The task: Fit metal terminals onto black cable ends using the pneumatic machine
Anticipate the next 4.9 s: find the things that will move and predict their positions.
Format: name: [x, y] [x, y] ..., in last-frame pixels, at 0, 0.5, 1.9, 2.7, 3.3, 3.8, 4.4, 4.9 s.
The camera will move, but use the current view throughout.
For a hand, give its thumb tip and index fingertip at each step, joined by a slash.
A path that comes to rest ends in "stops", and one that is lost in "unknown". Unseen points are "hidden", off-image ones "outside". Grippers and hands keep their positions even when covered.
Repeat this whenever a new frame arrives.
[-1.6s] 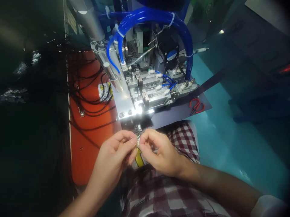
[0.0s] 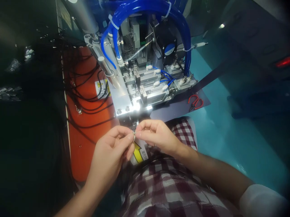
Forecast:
black cable with stripped wire ends: [85, 136] [86, 137] [85, 137] [84, 137] [86, 145] [83, 137] stops
left hand: [134, 133]/[131, 139] [136, 135]/[133, 138] [136, 134]/[134, 141] [136, 133]/[133, 141] [138, 133]/[139, 133] [139, 128]/[135, 134] [138, 129]/[134, 137] [140, 131]/[135, 137]
right hand: [131, 139]/[139, 136] [134, 137]/[140, 138] [131, 138]/[140, 137] [132, 137]/[137, 136] [144, 129]/[144, 135] [142, 124]/[144, 130] [141, 128]/[144, 130] [137, 133]/[142, 133]

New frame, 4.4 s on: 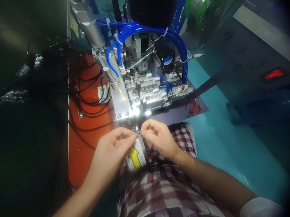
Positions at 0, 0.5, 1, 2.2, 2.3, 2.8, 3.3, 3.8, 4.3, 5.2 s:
black cable with stripped wire ends: [84, 140] [84, 141] [85, 140] [84, 141] [85, 142] [85, 143] [84, 148] [85, 145] stops
left hand: [137, 134]/[133, 141] [138, 135]/[134, 141] [138, 134]/[133, 141] [139, 136]/[134, 143] [139, 136]/[135, 144] [140, 137]/[134, 144] [132, 135]/[134, 135] [128, 135]/[134, 131] [122, 140]/[134, 130] [122, 143]/[135, 129]
right hand: [140, 133]/[143, 135] [136, 137]/[141, 137] [137, 136]/[140, 137] [138, 135]/[139, 137] [138, 136]/[140, 139] [140, 136]/[142, 140] [139, 128]/[144, 133] stops

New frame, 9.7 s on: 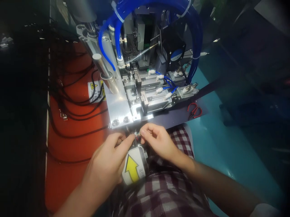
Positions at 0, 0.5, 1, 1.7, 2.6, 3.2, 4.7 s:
left hand: [118, 151]/[132, 137] [120, 150]/[133, 137] [119, 152]/[133, 135] [120, 152]/[133, 137] [118, 152]/[133, 136] [118, 153]/[132, 137] [123, 146]/[132, 138]

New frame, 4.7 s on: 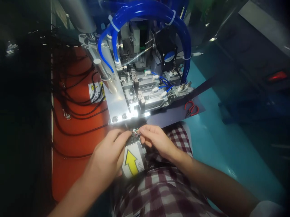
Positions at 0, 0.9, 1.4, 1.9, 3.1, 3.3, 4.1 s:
black cable with stripped wire ends: [70, 157] [72, 155] [73, 155] [73, 155] [72, 161] [73, 160] [78, 148]
right hand: [136, 129]/[139, 136] [140, 132]/[140, 136] [138, 129]/[140, 135] [136, 127]/[140, 133] [142, 122]/[141, 132] [140, 123]/[139, 133] [137, 126]/[138, 134]

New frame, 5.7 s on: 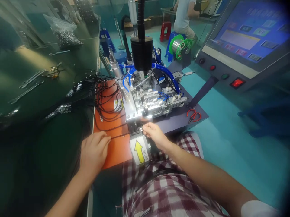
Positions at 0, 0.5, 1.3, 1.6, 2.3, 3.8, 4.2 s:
black cable with stripped wire ends: [112, 138] [112, 139] [109, 125] [105, 128] stops
black cable with stripped wire ends: hidden hidden hidden hidden [91, 162] [105, 153] [99, 141]
left hand: [108, 141]/[111, 140] [106, 148]/[112, 140] [106, 133]/[110, 125] [96, 146]/[105, 143] [100, 173]/[95, 158] [100, 137]/[105, 134] [132, 138]/[137, 140]
right hand: [142, 125]/[146, 130] [165, 135]/[166, 141] [166, 146]/[168, 151] [158, 161]/[165, 165] [121, 189]/[120, 189] [133, 165]/[125, 168] [136, 160]/[135, 163]

